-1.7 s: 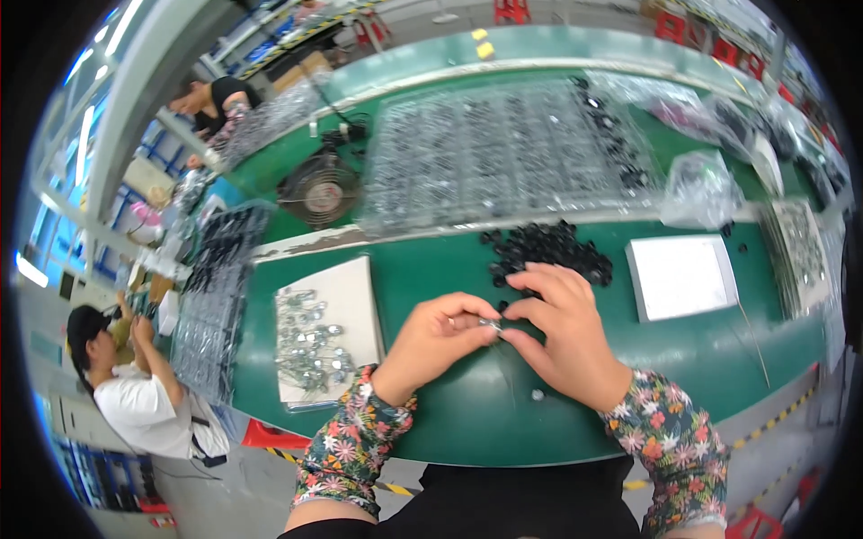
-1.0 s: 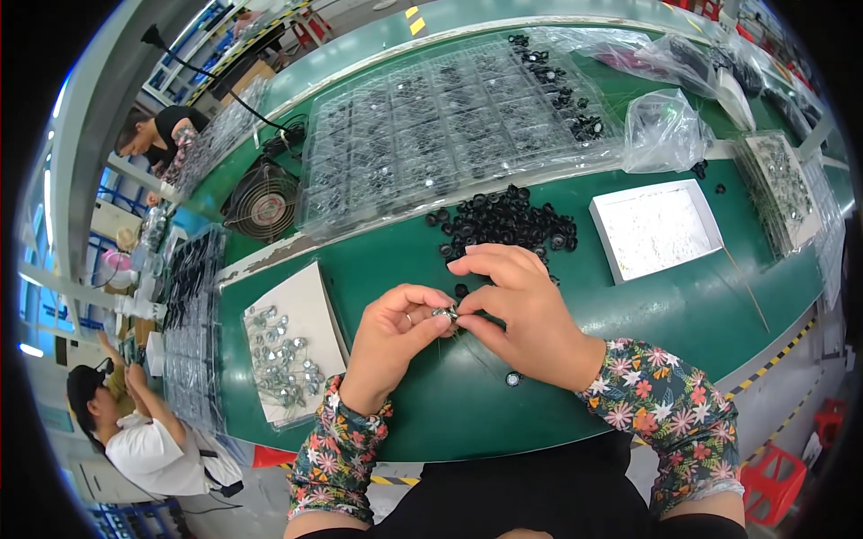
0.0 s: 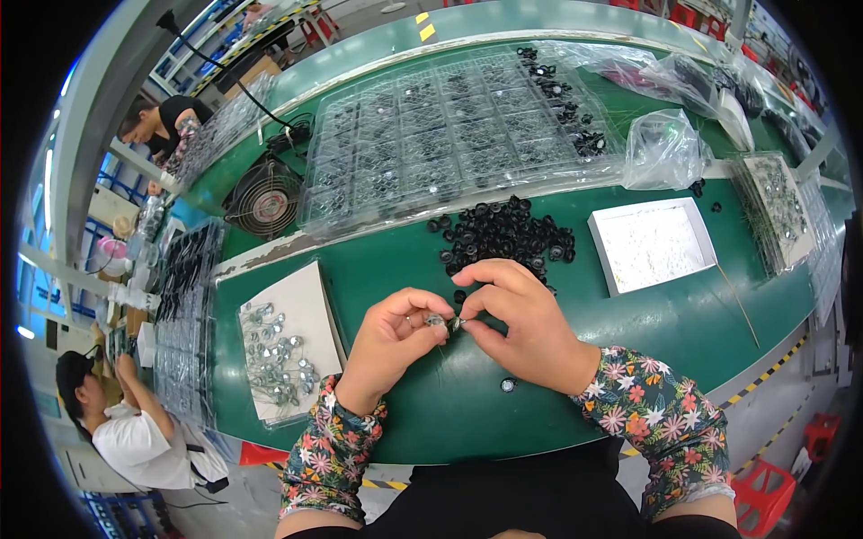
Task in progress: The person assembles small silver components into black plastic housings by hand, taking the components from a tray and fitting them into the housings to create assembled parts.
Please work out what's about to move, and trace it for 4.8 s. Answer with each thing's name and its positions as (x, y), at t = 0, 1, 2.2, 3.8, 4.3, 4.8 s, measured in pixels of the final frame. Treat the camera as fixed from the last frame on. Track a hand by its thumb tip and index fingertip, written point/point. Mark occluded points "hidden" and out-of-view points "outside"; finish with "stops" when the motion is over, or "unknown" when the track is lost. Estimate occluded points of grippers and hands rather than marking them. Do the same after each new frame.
silver component with wire leads: (456, 323) (490, 311) (487, 294) (488, 286) (487, 307) (486, 316)
small bunch of silver components: (436, 321) (417, 315) (378, 293) stops
left hand: (450, 333)/(449, 313) (439, 319)/(437, 306) unknown
right hand: (477, 323)/(482, 316) (508, 307)/(506, 303) (505, 290)/(508, 285) (506, 285)/(507, 278) (499, 309)/(502, 297) (498, 318)/(498, 307)

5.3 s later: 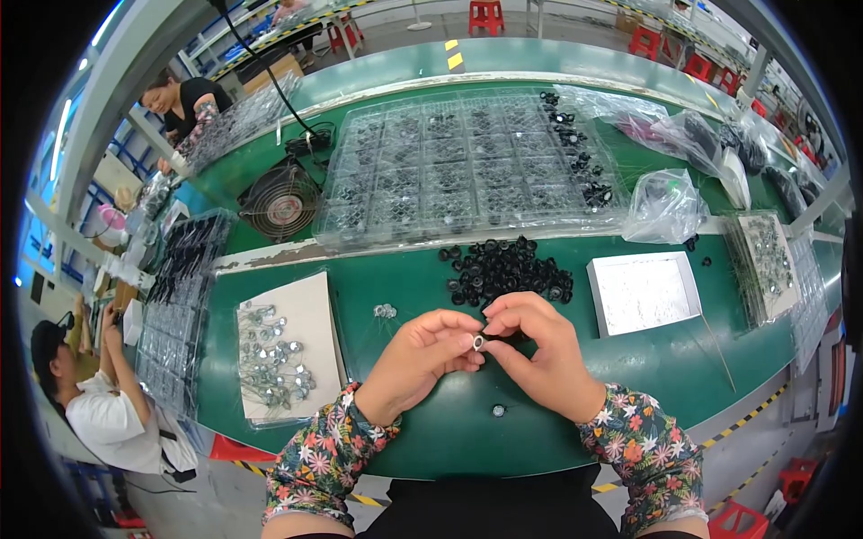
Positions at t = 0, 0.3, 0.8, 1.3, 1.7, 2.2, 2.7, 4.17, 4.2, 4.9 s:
left hand: (469, 336)/(482, 332) (467, 335)/(487, 325) (470, 340)/(481, 329) (469, 340)/(480, 332) (474, 341)/(484, 331) (460, 326)/(475, 327) (473, 333)/(488, 337) (476, 346)/(477, 323) (477, 349)/(480, 323) (483, 363)/(493, 332)
right hand: (496, 349)/(498, 332) (497, 351)/(495, 338) (499, 351)/(495, 337) (489, 361)/(488, 344) (496, 343)/(506, 346) (630, 284)/(634, 282) (506, 352)/(504, 336) (509, 348)/(515, 333) (507, 349)/(512, 335) (503, 357)/(506, 339)

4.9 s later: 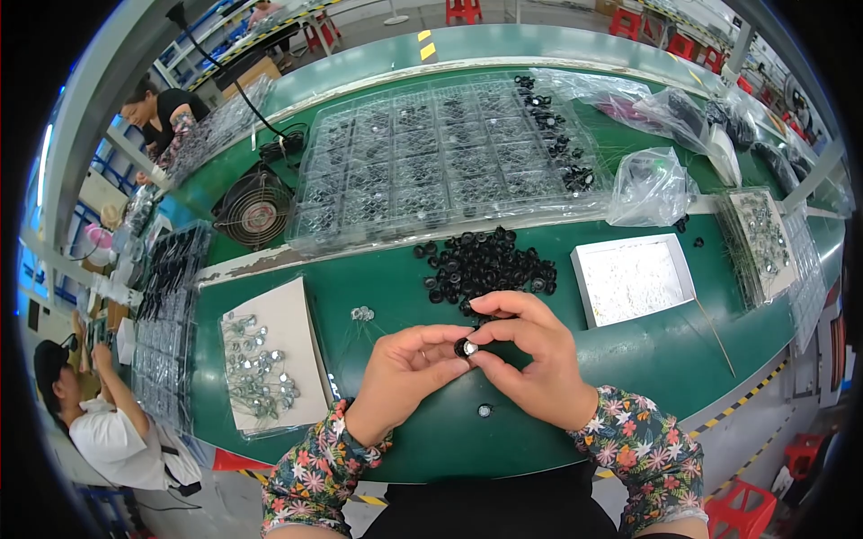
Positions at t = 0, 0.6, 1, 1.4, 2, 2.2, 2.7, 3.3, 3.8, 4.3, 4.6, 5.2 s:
silver component with wire leads: (469, 348) (470, 349) (468, 350) (466, 351) (463, 350) (464, 351) hidden hidden hidden hidden (456, 332) (456, 333)
left hand: (464, 363)/(473, 330) (463, 361)/(473, 333) (462, 361)/(473, 337) (454, 359)/(468, 337) (453, 360)/(466, 338) (456, 363)/(469, 343) (459, 358)/(469, 335) (459, 345)/(466, 323) (473, 347)/(477, 335) (476, 350)/(489, 323) (465, 348)/(469, 315) (464, 347)/(470, 316)
right hand: (484, 356)/(485, 338) (484, 358)/(490, 345) (482, 359)/(486, 345) (479, 360)/(487, 348) (472, 358)/(485, 343) (472, 358)/(485, 344) (471, 350)/(482, 331) (480, 339)/(488, 335) (486, 348)/(496, 341) (492, 341)/(498, 335) (479, 334)/(483, 328) (486, 336)/(483, 331)

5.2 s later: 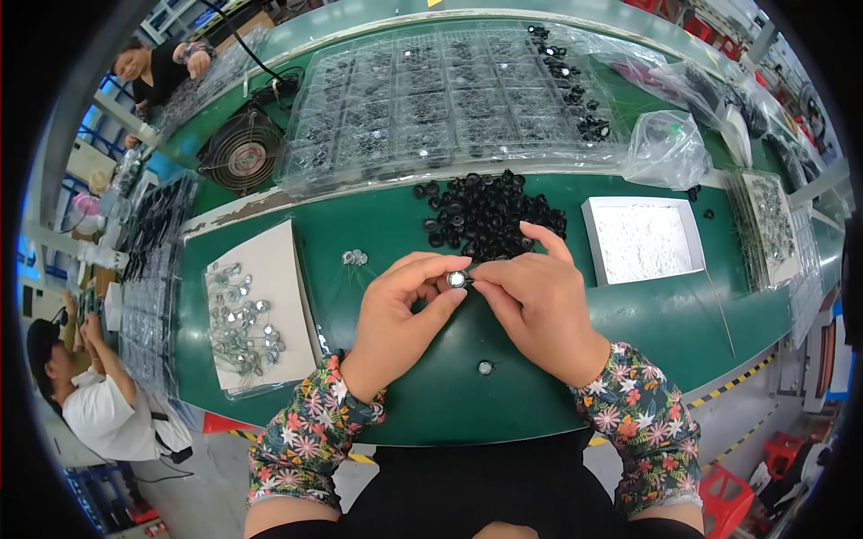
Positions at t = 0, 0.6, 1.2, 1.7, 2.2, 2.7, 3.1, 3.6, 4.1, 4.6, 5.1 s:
silver component with wire leads: (457, 279) (453, 281) (455, 309) (493, 380) stops
silver component with wire leads: hidden hidden hidden hidden hidden (434, 294) (449, 288) (471, 281) (458, 296) (441, 291) (447, 294)
small bunch of silver components: (355, 257) (355, 257) (355, 257) (355, 257) (353, 255) (426, 292) (411, 282) (366, 268) stops
round black plastic housing: (457, 279) (453, 281) (455, 310) (492, 380) stops
left hand: (465, 296)/(473, 261) (459, 299)/(469, 264) (457, 328)/(468, 302) (476, 373)/(489, 350) (363, 256)/(358, 241) (436, 306)/(442, 279) (417, 294)/(421, 272) (386, 266)/(394, 244) (453, 313)/(456, 292) (443, 304)/(447, 270) (433, 292)/(450, 277)
right hand: (489, 285)/(487, 278) (499, 288)/(496, 283) (564, 306)/(564, 302) (530, 353)/(526, 347) (495, 326)/(496, 321) (454, 295)/(464, 290) (467, 290)/(472, 285) (486, 285)/(484, 278) (474, 303)/(479, 293) stops

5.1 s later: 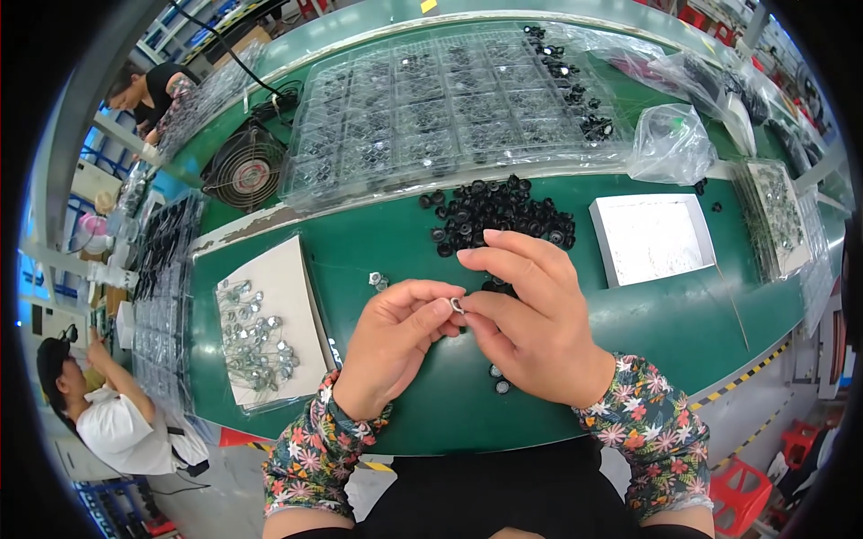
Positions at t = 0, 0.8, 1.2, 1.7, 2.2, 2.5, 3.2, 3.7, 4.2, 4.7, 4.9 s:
silver component with wire leads: (457, 306) (464, 304) (451, 297) (473, 306) (476, 310) (527, 257) (489, 313) stops
left hand: (443, 305)/(460, 288) (456, 307)/(470, 289) (434, 294)/(456, 283) (466, 308)/(480, 295) (469, 317)/(487, 299) (469, 303)/(473, 268) (480, 307)/(486, 292) (473, 305)/(492, 282) (479, 315)/(494, 291) stops
right hand: (486, 315)/(483, 305) (488, 304)/(489, 300) (633, 235)/(638, 233) (503, 323)/(497, 299) (500, 314)/(501, 300) (541, 270)/(548, 256) (508, 320)/(509, 303) (504, 318)/(503, 303) (508, 314)/(511, 296) unknown

